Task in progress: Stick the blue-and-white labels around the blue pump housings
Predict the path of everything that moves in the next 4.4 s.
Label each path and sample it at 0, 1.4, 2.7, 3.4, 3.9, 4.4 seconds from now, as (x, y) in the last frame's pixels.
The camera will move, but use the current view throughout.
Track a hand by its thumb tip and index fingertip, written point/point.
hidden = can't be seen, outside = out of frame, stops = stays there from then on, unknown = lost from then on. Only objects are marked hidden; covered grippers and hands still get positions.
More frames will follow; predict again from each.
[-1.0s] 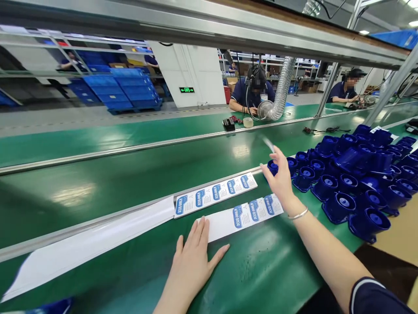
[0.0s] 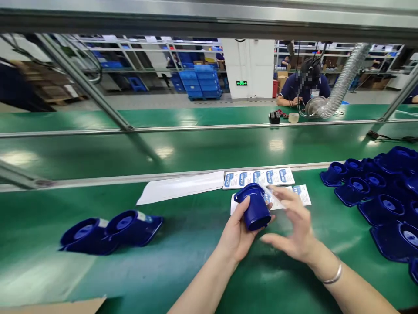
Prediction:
blue pump housing: (254, 208) (256, 212) (263, 238) stops
blue-and-white label: (272, 196) (273, 216) (288, 199) (273, 220) (287, 198) (291, 188)
left hand: (249, 197)/(255, 196) (257, 211)/(252, 195) (266, 250)/(270, 224) (255, 221)/(257, 221) (265, 247)/(267, 260) (248, 152)/(248, 157)
right hand: (264, 239)/(278, 205) (269, 218)/(275, 213) (283, 199)/(288, 198) (267, 222)/(274, 215) (283, 198)/(287, 195) (287, 187)/(289, 187)

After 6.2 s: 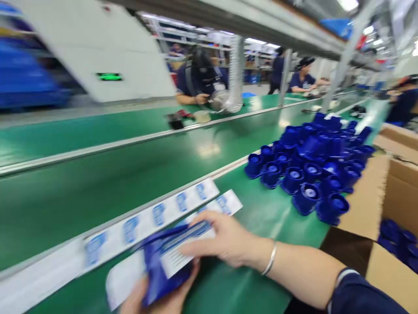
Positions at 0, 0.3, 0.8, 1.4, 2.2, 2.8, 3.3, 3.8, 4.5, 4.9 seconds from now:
blue pump housing: (165, 262) (154, 284) (137, 292) (134, 296) (131, 297) (134, 297) outside outside (132, 293) (152, 281)
blue-and-white label: (187, 247) (187, 258) (183, 269) (185, 268) (183, 270) (185, 268) (187, 273) (202, 260) (171, 273) (175, 274)
left hand: (181, 248)/(191, 227) (159, 276)/(173, 251) (153, 279)/(165, 253) (153, 281)/(164, 256) (148, 283)/(163, 255) (150, 284)/(160, 256) (152, 285)/(157, 263) (179, 294)/(169, 262) (145, 286)/(153, 257) (157, 279)/(168, 253)
right hand: (171, 268)/(180, 239) (175, 267)/(193, 248) (170, 279)/(188, 257) (173, 279)/(190, 259) (170, 281)/(189, 260) (172, 279)/(191, 256) (173, 289)/(189, 262) (196, 267)/(202, 243) (183, 254)/(198, 256) (182, 260)/(207, 267)

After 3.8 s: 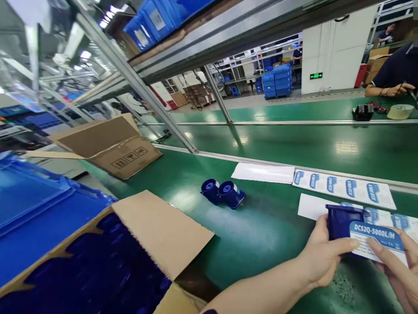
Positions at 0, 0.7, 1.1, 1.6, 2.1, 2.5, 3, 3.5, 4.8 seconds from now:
blue pump housing: (346, 227) (339, 215) (346, 220) (344, 220) (344, 221) (344, 223) (347, 224) (368, 246) (366, 239)
blue-and-white label: (377, 242) (359, 227) (361, 230) (358, 229) (354, 230) (351, 232) (343, 230) (362, 249) (358, 240)
left hand: (364, 247)/(343, 214) (344, 216)/(337, 201) (348, 220)/(345, 207) (349, 227)/(346, 213) (346, 224)/(342, 210) (342, 224)/(340, 209) (334, 212)/(351, 217) (353, 223)/(385, 248) (384, 271)/(364, 228)
right hand: (367, 240)/(369, 226) (388, 228)/(388, 239) (383, 231)/(401, 260) (383, 229)/(405, 260) (377, 229)/(399, 260) (376, 231)/(389, 259) (391, 224)/(376, 222) (396, 229)/(364, 208) (389, 227)/(377, 206)

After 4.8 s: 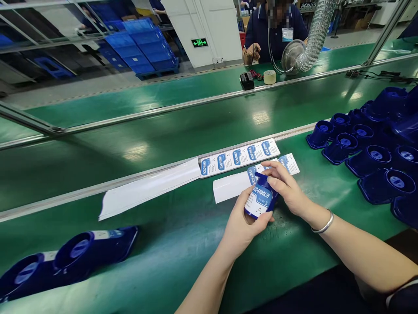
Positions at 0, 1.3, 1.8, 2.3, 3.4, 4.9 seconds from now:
blue pump housing: (261, 197) (262, 215) (264, 209) (266, 204) (258, 203) (180, 244)
blue-and-white label: (259, 201) (264, 217) (266, 212) (267, 207) (256, 209) hidden
left hand: (274, 212)/(263, 187) (259, 203)/(265, 191) unknown

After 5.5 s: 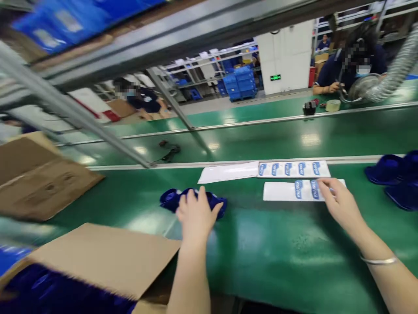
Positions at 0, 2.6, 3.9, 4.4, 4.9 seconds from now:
blue-and-white label: (302, 189) hidden (312, 200) (310, 200) (309, 200)
left hand: (219, 200)/(205, 187) (275, 178)/(307, 191) (291, 193)/(293, 185) stops

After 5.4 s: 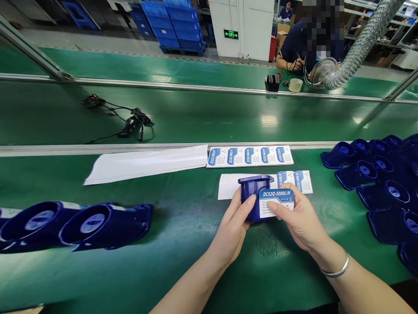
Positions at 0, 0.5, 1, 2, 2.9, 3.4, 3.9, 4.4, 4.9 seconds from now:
blue-and-white label: (276, 202) (276, 202) (276, 203) (277, 204) (277, 202) (273, 201) (267, 199) (271, 204) (268, 208)
left hand: (254, 192)/(255, 178) (250, 189)/(255, 177) (250, 190)/(254, 177) (268, 205)/(258, 180) (268, 205)/(256, 179) (263, 202)/(255, 184) (253, 194)/(251, 180) (264, 202)/(253, 181) (258, 205)/(257, 188)
right hand: (269, 203)/(279, 199) (269, 203)/(278, 199) (269, 204)/(278, 200) (270, 204)/(278, 200) (269, 203)/(277, 200) (272, 200)/(273, 197) (281, 193)/(277, 193) (281, 192)/(290, 209) (286, 195)/(295, 216)

